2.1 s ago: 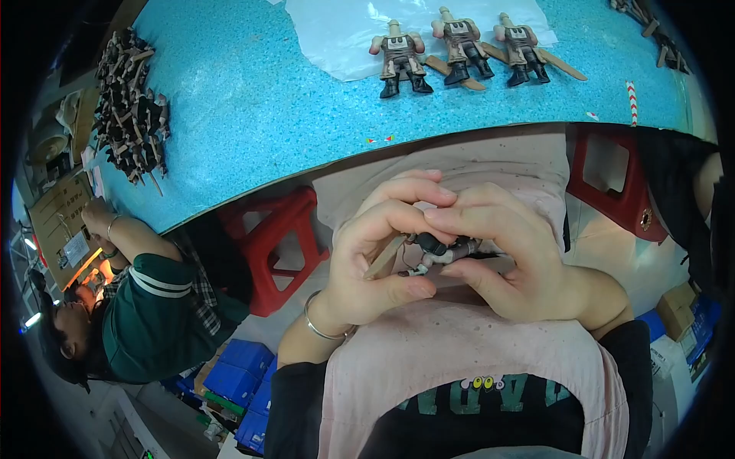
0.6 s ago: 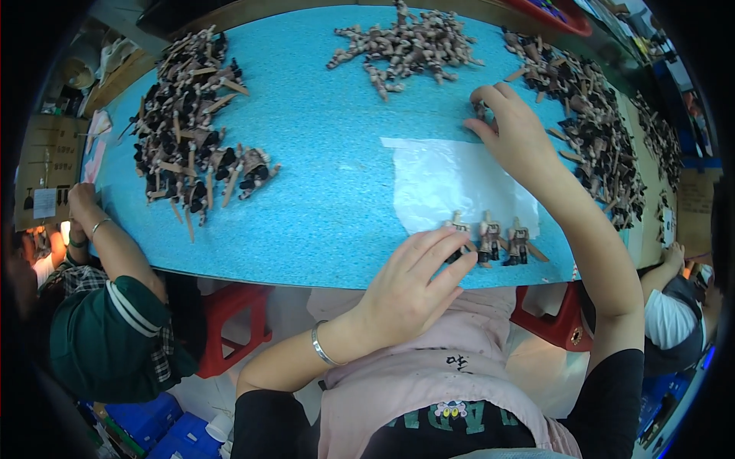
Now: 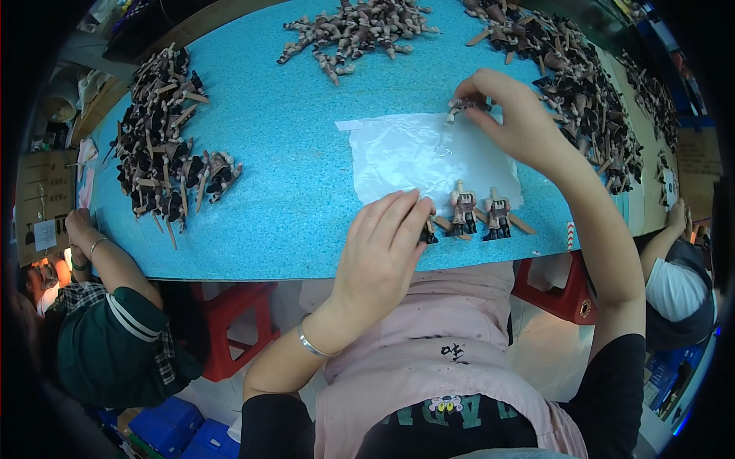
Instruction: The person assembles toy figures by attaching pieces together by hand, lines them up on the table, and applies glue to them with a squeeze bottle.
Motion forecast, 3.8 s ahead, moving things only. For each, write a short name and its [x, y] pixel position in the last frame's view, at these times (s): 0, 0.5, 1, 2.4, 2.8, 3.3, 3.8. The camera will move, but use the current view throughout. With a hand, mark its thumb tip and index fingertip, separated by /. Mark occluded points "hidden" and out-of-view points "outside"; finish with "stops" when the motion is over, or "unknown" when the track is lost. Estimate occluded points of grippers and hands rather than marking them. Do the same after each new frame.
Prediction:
toy warrior figure with sword: [425, 218] [409, 229] [400, 283] [405, 286] [399, 294] [412, 316] [410, 325]
small grey toy limb piece: [469, 106] [475, 137] [443, 257] [419, 292] [409, 301] [410, 320] [406, 329]
left hand: [416, 249]/[428, 201] [399, 256]/[409, 209] [404, 311]/[393, 244] [393, 291]/[394, 273] [388, 313]/[373, 288] [388, 322]/[380, 306] [410, 333]/[407, 313]
right hand: [471, 114]/[463, 101] [475, 143]/[469, 130] [459, 262]/[435, 248] [422, 308]/[414, 287] [431, 295]/[420, 279] [437, 307]/[429, 321] [419, 324]/[425, 324]

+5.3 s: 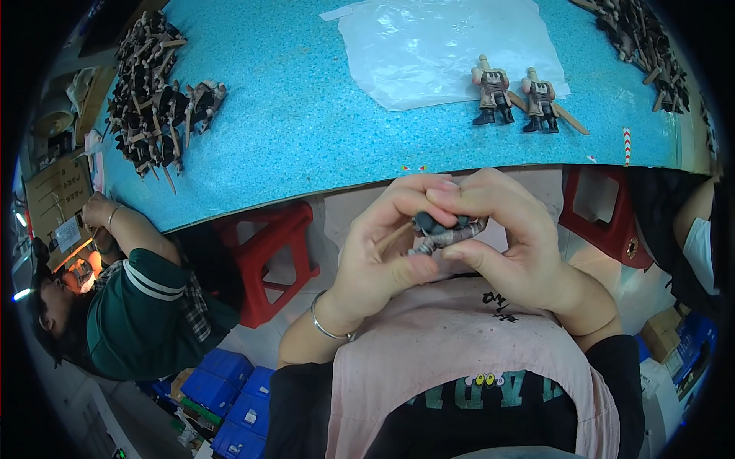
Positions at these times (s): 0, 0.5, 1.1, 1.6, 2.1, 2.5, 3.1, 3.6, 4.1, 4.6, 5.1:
toy warrior figure with sword: [442, 229] [434, 201] [444, 205] [298, 135] [185, 92] [185, 92] [185, 92] [185, 92] hidden hidden hidden
toy warrior figure with sword: [491, 91] [491, 91] [491, 91] [491, 91] [491, 91] [491, 91] [497, 105] [486, 125] [438, 168] [434, 174] [436, 178]
small grey toy limb piece: [446, 239] [434, 194] [454, 214] hidden hidden hidden hidden hidden hidden hidden hidden
small grey toy limb piece: hidden hidden hidden hidden hidden outside outside [502, 17] [470, 147] [447, 187] [453, 192]
left hand: [435, 280]/[448, 218] [366, 185]/[425, 170] [428, 239]/[441, 188] [332, 171]/[302, 130] [230, 124]/[208, 96] [507, 170]/[515, 101] [494, 144]/[502, 84] [475, 168]/[481, 99] [445, 210]/[409, 125] [450, 219]/[414, 132] [423, 194]/[422, 150]
right hand: [449, 253]/[439, 208] [445, 230]/[455, 157] [452, 232]/[455, 158] [516, 156]/[505, 133] outside outside [509, 3]/outside [493, 25]/[484, 13] [490, 149]/[463, 130] [465, 198]/[444, 171] [458, 213]/[448, 186]

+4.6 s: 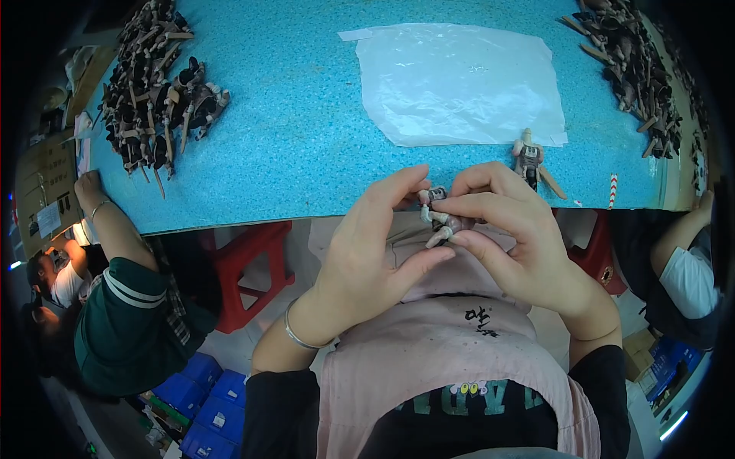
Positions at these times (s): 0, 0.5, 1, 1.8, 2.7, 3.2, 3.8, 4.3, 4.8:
toy warrior figure with sword: [436, 212] [436, 215] [412, 201] [430, 262] [435, 254] [434, 263] [427, 241] stops
small grey toy limb piece: [446, 224] [450, 229] [429, 214] [423, 269] [436, 268] [441, 272] [432, 245] stops
left hand: [444, 253]/[421, 168] [420, 227]/[424, 185] [393, 221]/[378, 185] [430, 269]/[437, 246] [424, 313]/[442, 242] [416, 316]/[438, 249] [370, 240]/[427, 216] [362, 235]/[422, 210] [364, 233]/[424, 214]
right hand: [461, 235]/[445, 209] [453, 248]/[446, 223] [471, 229]/[496, 148] [449, 270]/[457, 264] [443, 278]/[450, 201] [440, 285]/[437, 237] [438, 270]/[433, 207] stops

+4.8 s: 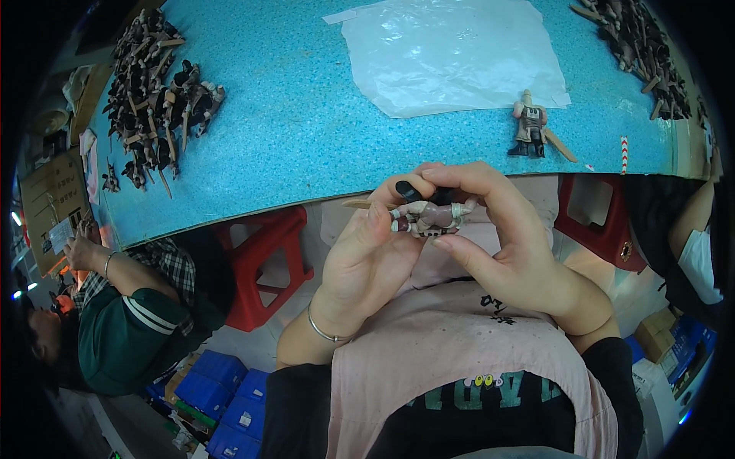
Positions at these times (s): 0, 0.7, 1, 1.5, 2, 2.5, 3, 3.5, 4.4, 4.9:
toy warrior figure with sword: [427, 212] [419, 188] [434, 204] [443, 204] [151, 117] hidden hidden hidden hidden hidden
small grey toy limb piece: [432, 217] [419, 186] [445, 211] [455, 212] hidden hidden hidden hidden hidden hidden
small grey toy limb piece: hidden hidden hidden hidden hidden outside outside outside [496, 18] [511, 24]
left hand: [362, 208]/[426, 186] [341, 186]/[408, 159] [401, 238]/[424, 175] [430, 261]/[434, 188] [175, 110]/[148, 93] [341, 145]/[330, 93] [522, 168]/[540, 111] [521, 166]/[536, 104] [522, 167]/[538, 107] [516, 175]/[534, 109]
right hand: [446, 242]/[429, 176] [440, 238]/[443, 147] [446, 241]/[447, 155] [454, 232]/[454, 157] [470, 14]/outside outside outside outside [501, 25]/[490, 12] [518, 35]/[512, 27]

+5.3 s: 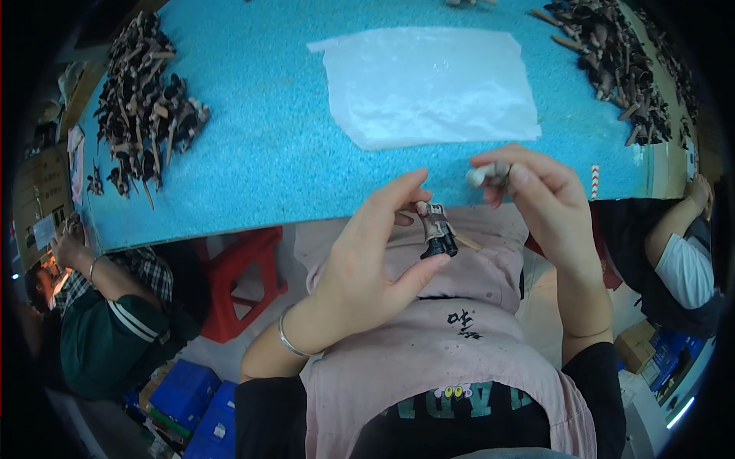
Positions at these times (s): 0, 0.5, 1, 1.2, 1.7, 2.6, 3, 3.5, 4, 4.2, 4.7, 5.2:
toy warrior figure with sword: [436, 227] [432, 233] [433, 230] [434, 230] [424, 246] [441, 284] [444, 267] [448, 284] [450, 297] [445, 303] [451, 272] [448, 266]
small grey toy limb piece: [490, 174] [441, 241] [442, 246] [445, 245] [438, 262] [432, 284] [426, 263] [437, 292] [437, 302] [434, 307] [445, 276] [441, 274]
left hand: [437, 257]/[422, 173] [440, 264]/[424, 183] [420, 244]/[418, 200] [420, 242]/[419, 218] [405, 269]/[386, 245] [444, 295]/[440, 275] [444, 292]/[432, 228] [427, 335]/[453, 265] [422, 348]/[447, 280] [423, 354]/[446, 286] [399, 265]/[447, 248] [384, 244]/[443, 240]
right hand: [512, 165]/[477, 161] [458, 249]/[443, 227] [450, 255]/[447, 237] [450, 257]/[448, 230] [461, 263]/[447, 233] [457, 289]/[458, 285] [438, 291]/[453, 259] [447, 299]/[458, 249] [437, 312]/[445, 272] [438, 315]/[444, 278] [431, 292]/[450, 230] [422, 297]/[456, 219]

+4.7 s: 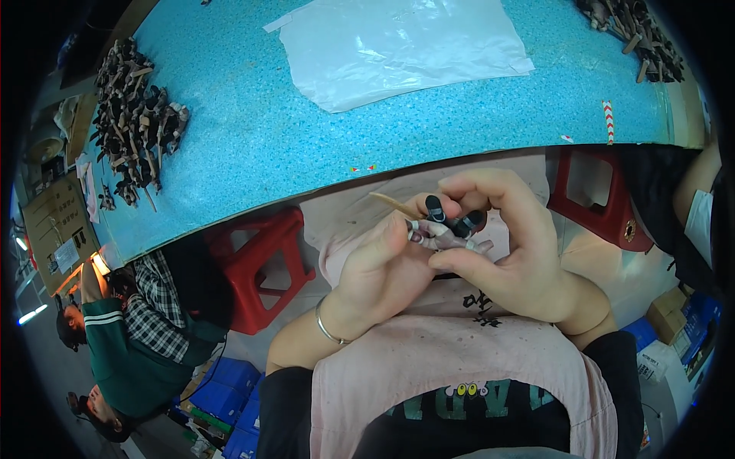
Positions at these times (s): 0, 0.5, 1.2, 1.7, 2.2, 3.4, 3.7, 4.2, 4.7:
toy warrior figure with sword: [446, 229] [442, 225] [439, 225] [438, 219] [300, 196] hidden hidden hidden hidden
toy warrior figure with sword: hidden hidden hidden hidden hidden [566, 47] [573, 63] [604, 89] [524, 109]
toy warrior figure with sword: hidden hidden hidden hidden hidden hidden outside outside [400, 131]
left hand: [388, 230]/[450, 208] [370, 208]/[444, 200] [349, 202]/[441, 205] [342, 214]/[434, 207] [248, 228]/[287, 176] outside outside outside [397, 149]/[383, 102]
right hand: [436, 261]/[446, 183] [427, 268]/[451, 170] [430, 278]/[452, 169] [435, 265]/[449, 165] [426, 239]/[422, 164] [570, 69]/[567, 51] [571, 77]/[573, 58] [593, 97]/[604, 71] [531, 149]/[556, 118]

